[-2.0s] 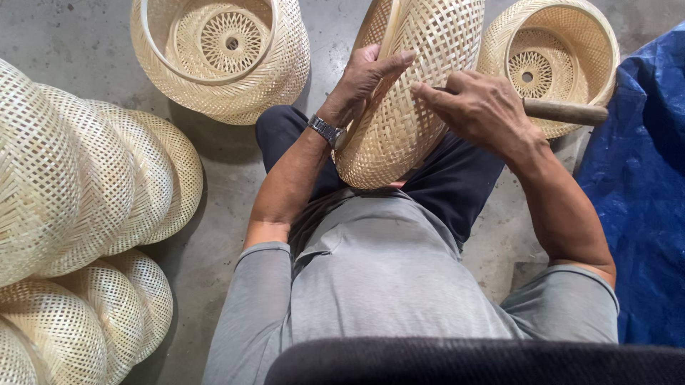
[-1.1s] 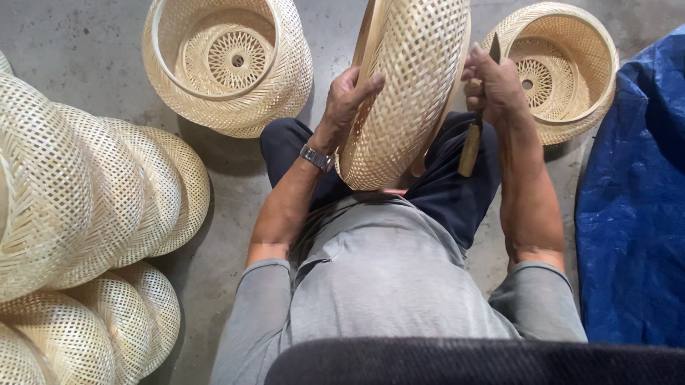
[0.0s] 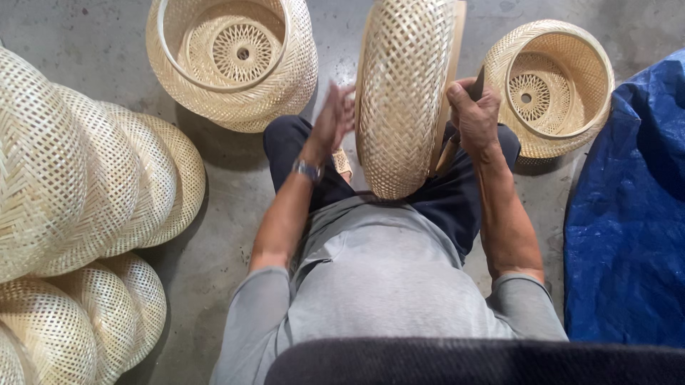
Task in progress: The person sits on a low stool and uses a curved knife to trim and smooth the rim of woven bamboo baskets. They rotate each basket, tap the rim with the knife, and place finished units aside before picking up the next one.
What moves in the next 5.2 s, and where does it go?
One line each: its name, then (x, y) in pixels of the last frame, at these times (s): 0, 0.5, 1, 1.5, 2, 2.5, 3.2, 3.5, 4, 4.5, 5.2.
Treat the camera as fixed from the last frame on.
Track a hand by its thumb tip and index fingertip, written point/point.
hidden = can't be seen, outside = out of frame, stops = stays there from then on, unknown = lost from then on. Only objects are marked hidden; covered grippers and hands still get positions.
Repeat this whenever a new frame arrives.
woven bamboo basket: (407, 94) (420, 94) (422, 95) (409, 96) (405, 93) (406, 94) (408, 99) (404, 97) (393, 98) (397, 100) (414, 97)
curved knife with wooden handle: (460, 123) (466, 144) (460, 160) (475, 176) (494, 156) (504, 165) (484, 137) (460, 132) (445, 120) (445, 126) (461, 145)
left hand: (333, 87)/(357, 88) (385, 36)/(392, 51) (395, 64)/(393, 67) (410, 75)/(398, 77) (418, 84)/(403, 81) (416, 85)/(402, 84) (365, 86)/(368, 93) (353, 92)/(358, 95) (341, 95)/(350, 98) (321, 56)/(348, 68) (382, 57)/(385, 62)
right hand: (453, 87)/(450, 93) (459, 108)/(455, 111) (462, 122)/(456, 127) (486, 123)/(471, 133) (432, 120)/(451, 72) (442, 106)/(445, 87) (477, 90)/(473, 90) (456, 91)/(446, 98) (438, 83)/(434, 89) (436, 94)/(432, 95) (454, 109)/(447, 109)

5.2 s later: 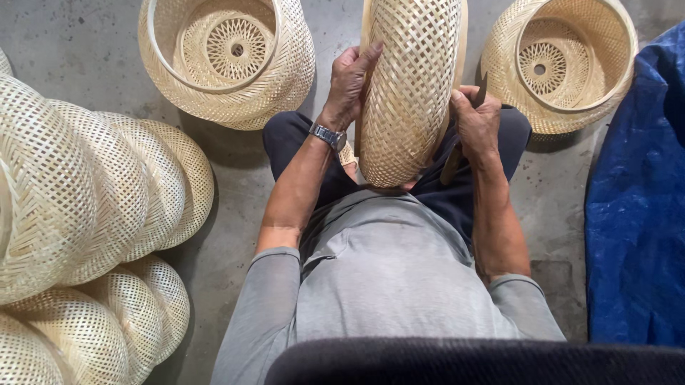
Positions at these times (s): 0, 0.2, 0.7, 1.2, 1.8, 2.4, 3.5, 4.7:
woven bamboo basket: (411, 86) (409, 87) (407, 83) (398, 83) (414, 77) (424, 104) hidden (471, 80)
curved knife with wooden handle: (464, 130) (461, 132) (463, 134) (461, 122) (505, 120) (499, 84) hidden (508, 178)
left hand: (374, 47)/(378, 52) (375, 49)/(378, 52) (367, 56)/(370, 60) (353, 105)/(354, 92) (385, 112)/(381, 93) (408, 134)/(409, 108) (338, 116)/(366, 123) (341, 113)/(375, 102)
right hand: (454, 93)/(448, 94) (451, 96)/(447, 93) (450, 102)/(445, 99) (456, 76)/(444, 84) (499, 67)/(501, 57) (425, 141)/(424, 104) unknown

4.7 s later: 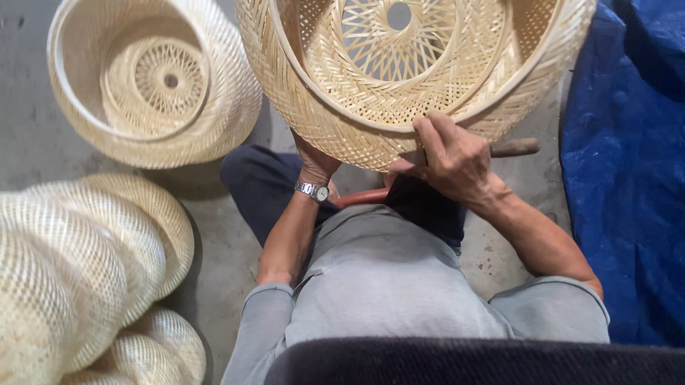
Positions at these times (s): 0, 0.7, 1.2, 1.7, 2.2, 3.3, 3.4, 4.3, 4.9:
woven bamboo basket: (412, 53) (518, 48) (568, 53) (531, 39) (540, 48) (538, 40) (542, 36) (514, 34) (514, 34)
curved knife with wooden handle: (471, 152) (595, 43) (604, 67) (531, 74) (530, 70) (549, 55) (548, 56) (398, 180) (417, 182)
left hand: (293, 118)/(326, 96) (368, 111)/(376, 115) (351, 147)/(353, 153) (346, 135)/(351, 139) (345, 140)/(349, 144) (347, 132)/(351, 132) (345, 134)/(349, 134) (341, 149)/(341, 141) (329, 159)/(330, 152)
right hand: (393, 166)/(421, 120) (538, 64)/(582, 52) (553, 32)/(598, 16) (488, 40)/(527, 34) (497, 31)/(537, 31) (534, 36)/(553, 21) (529, 40)/(549, 32) (392, 166)/(383, 158) (403, 168)/(392, 162)

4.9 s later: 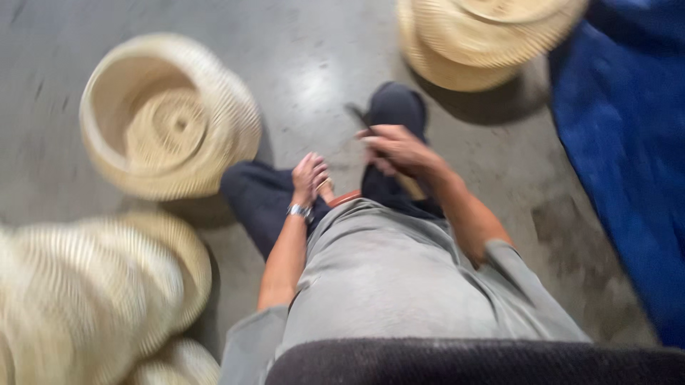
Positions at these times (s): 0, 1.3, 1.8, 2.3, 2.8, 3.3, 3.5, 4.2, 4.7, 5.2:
curved knife with wooden handle: (385, 153) (386, 124) (388, 129) (356, 73) (343, 95) (342, 122) (345, 121) (367, 104) (344, 121) (349, 140)
woven bamboo basket: (161, 115) (176, 132) (159, 92) (225, 74) (231, 117) (228, 132) (228, 127) (220, 126) stops
left hand: (312, 153)/(314, 149) (229, 145)/(201, 132) (173, 77)/(135, 63) (243, 92)/(209, 73) (310, 166)/(269, 145) (240, 137)/(251, 112) (225, 80)/(257, 68) (258, 77)/(256, 53) (269, 76)/(267, 51) (272, 79)/(272, 53)
right hand: (369, 141)/(360, 139) (368, 121)/(369, 122) (366, 119)/(366, 120) (338, 61)/(337, 61) (330, 95)/(325, 65) (322, 139)/(321, 104) (325, 140)/(325, 104) (360, 100)/(352, 84) (319, 118)/(314, 79) (302, 115)/(292, 71)

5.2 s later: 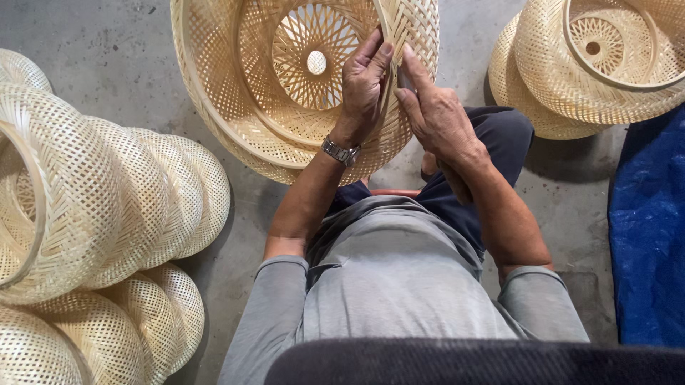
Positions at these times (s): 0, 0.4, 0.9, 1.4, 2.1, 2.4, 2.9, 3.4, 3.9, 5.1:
curved knife with wooden handle: (433, 134) (443, 139) (470, 109) (444, 92) (476, 110) (440, 101) (466, 120) (456, 74) (505, 73) (458, 107)
woven bamboo basket: (305, 77) (304, 78) (304, 72) (306, 71) (304, 73) (301, 75) (303, 74) (303, 72) (314, 72) (296, 39)
left hand: (384, 46)/(394, 21) (384, 51)/(391, 27) (385, 56)/(394, 31) (391, 63)/(398, 37) (386, 64)/(395, 39) (386, 64)/(394, 38) (390, 65)/(397, 39) (393, 72)/(401, 47) (408, 87)/(413, 62) outside
right hand: (400, 91)/(411, 44) (422, 77)/(426, 43) (462, 56)/(454, 50) (422, 79)/(436, 26) (460, 47)/(467, 12) (417, 90)/(426, 40) (407, 91)/(404, 53) (433, 64)/(449, 14) (456, 7)/outside (426, 103)/(448, 30)

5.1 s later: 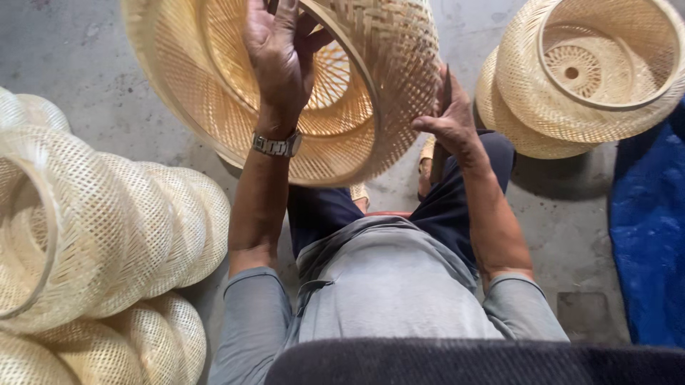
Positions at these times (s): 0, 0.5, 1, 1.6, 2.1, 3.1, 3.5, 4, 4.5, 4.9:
curved knife with wooden handle: (441, 126) (406, 133) (427, 116) (433, 99) (411, 56) (430, 103) (435, 62) (437, 42) (455, 106) (444, 114)
woven bamboo basket: (287, 75) (260, 77) (259, 78) (262, 79) (265, 80) (250, 73) (248, 72) (271, 75) (274, 77) (260, 88)
left hand: outside (330, 58)/(296, 21) (330, 61)/(305, 32) (308, 38)/(310, 25) (328, 49)/(331, 36) outside (289, 18)/(306, 31) (221, 18)/(254, 12) outside (253, 6)/(274, 10)
right hand: (410, 124)/(426, 58) (376, 134)/(393, 76) (392, 103)/(405, 53) (383, 85)/(410, 22) (361, 58)/(391, 16) (378, 99)/(402, 53) (377, 55)/outside (378, 61)/outside (399, 76)/(410, 33) (419, 77)/(423, 52)

